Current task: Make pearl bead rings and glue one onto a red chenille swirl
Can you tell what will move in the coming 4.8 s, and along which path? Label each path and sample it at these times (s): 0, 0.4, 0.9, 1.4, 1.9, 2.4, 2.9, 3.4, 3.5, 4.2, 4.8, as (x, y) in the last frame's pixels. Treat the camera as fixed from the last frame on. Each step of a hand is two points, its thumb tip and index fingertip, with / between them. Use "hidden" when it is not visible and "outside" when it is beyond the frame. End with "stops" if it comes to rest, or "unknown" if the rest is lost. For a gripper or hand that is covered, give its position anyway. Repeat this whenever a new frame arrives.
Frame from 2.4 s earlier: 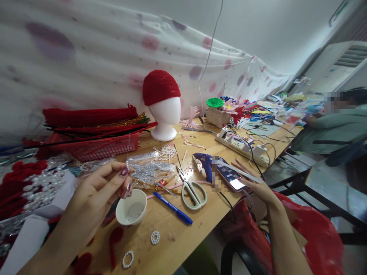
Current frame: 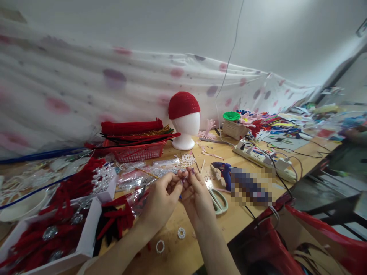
thin wire strand with white pearl beads: (184, 176) (189, 166) (178, 164) (180, 165) (178, 166) (173, 168) (169, 170) (168, 170) (168, 170) (167, 169) (164, 171)
right hand: (189, 169)/(189, 169) (192, 157)/(190, 162) (178, 159)/(179, 163) (180, 163)/(181, 165) (178, 166)/(178, 167) (175, 168)/(176, 172) (172, 169)/(173, 177) (170, 170)/(173, 177) (171, 170)/(173, 177) (178, 161)/(170, 176) (178, 160)/(166, 171)

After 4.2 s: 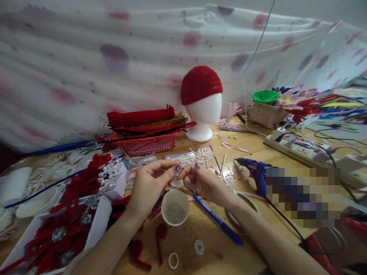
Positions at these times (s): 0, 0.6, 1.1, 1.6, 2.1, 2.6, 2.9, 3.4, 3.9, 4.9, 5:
left hand: (179, 168)/(179, 163) (175, 170)/(179, 164) (177, 169)/(177, 164) (179, 162)/(176, 164) (176, 167)/(180, 169) (185, 165)/(181, 169) (183, 165)/(179, 171) (185, 166)/(181, 171) (186, 167)/(182, 169) (183, 168)/(185, 168) (185, 169)/(185, 168)
right hand: (194, 163)/(183, 182) (195, 162)/(178, 174) (185, 172)/(182, 177) (188, 170)/(186, 179) (186, 176)/(184, 180) (187, 174)/(186, 181) (187, 173)/(185, 181) (186, 175)/(185, 181) (192, 173)/(183, 175) (190, 178)/(190, 186) (188, 179)/(189, 186)

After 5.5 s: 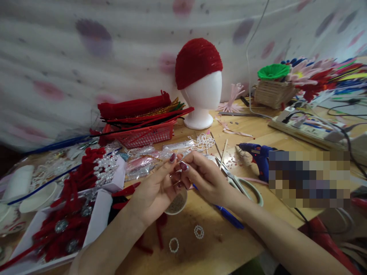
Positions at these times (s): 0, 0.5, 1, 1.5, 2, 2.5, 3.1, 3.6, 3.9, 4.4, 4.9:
thin wire strand with white pearl beads: (179, 163) (181, 161) (179, 162) (192, 166) (192, 167) (189, 169) stops
left hand: (180, 160)/(179, 158) (178, 159)/(183, 161) (173, 159)/(179, 160) (185, 178)/(186, 152) (184, 175)/(181, 147) (185, 174)/(179, 147) (184, 177)/(181, 147) (180, 171)/(181, 149) (178, 168)/(187, 166) (182, 180)/(189, 177) (182, 178)/(188, 175)
right hand: (185, 167)/(184, 175) (184, 164)/(183, 177) (182, 162)/(178, 172) (187, 151)/(188, 154) (186, 155)/(185, 154) (185, 157)/(180, 156) (184, 158)/(177, 156) (183, 160)/(176, 159) (183, 161)/(183, 161) (182, 161)/(181, 161) (183, 161)/(184, 163)

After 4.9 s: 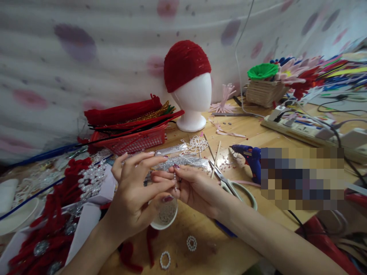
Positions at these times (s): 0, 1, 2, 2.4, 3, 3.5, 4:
thin wire strand with white pearl beads: (175, 177) (175, 181) (176, 182) (177, 183) (177, 186) stops
left hand: (167, 189)/(176, 185) (164, 188)/(174, 180) (161, 183)/(173, 174) (163, 185)/(176, 175) (162, 181)/(176, 174) (158, 175)/(176, 171) (163, 179)/(177, 170)

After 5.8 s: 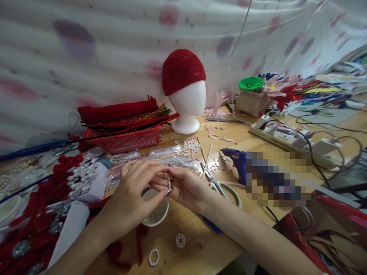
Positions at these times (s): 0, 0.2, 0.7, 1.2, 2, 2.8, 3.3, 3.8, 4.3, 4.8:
left hand: (162, 184)/(169, 170) (163, 185)/(169, 171) (164, 185)/(170, 171) (163, 184)/(170, 172) (158, 182)/(164, 169) (166, 196)/(172, 196) (165, 194)/(172, 195) (163, 192)/(170, 191) (159, 194)/(170, 192) (157, 195)/(169, 192)

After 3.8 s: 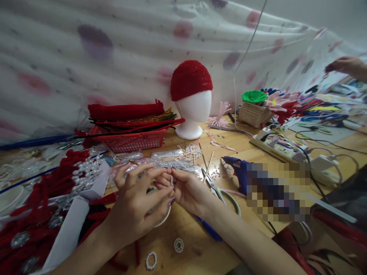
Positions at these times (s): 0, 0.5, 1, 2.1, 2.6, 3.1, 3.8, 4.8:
left hand: (167, 193)/(174, 194) (163, 195)/(173, 194) (161, 196)/(172, 194) (164, 194)/(174, 192) (162, 195)/(174, 194) (162, 195)/(172, 189) (162, 193)/(172, 184) (158, 187)/(168, 175)

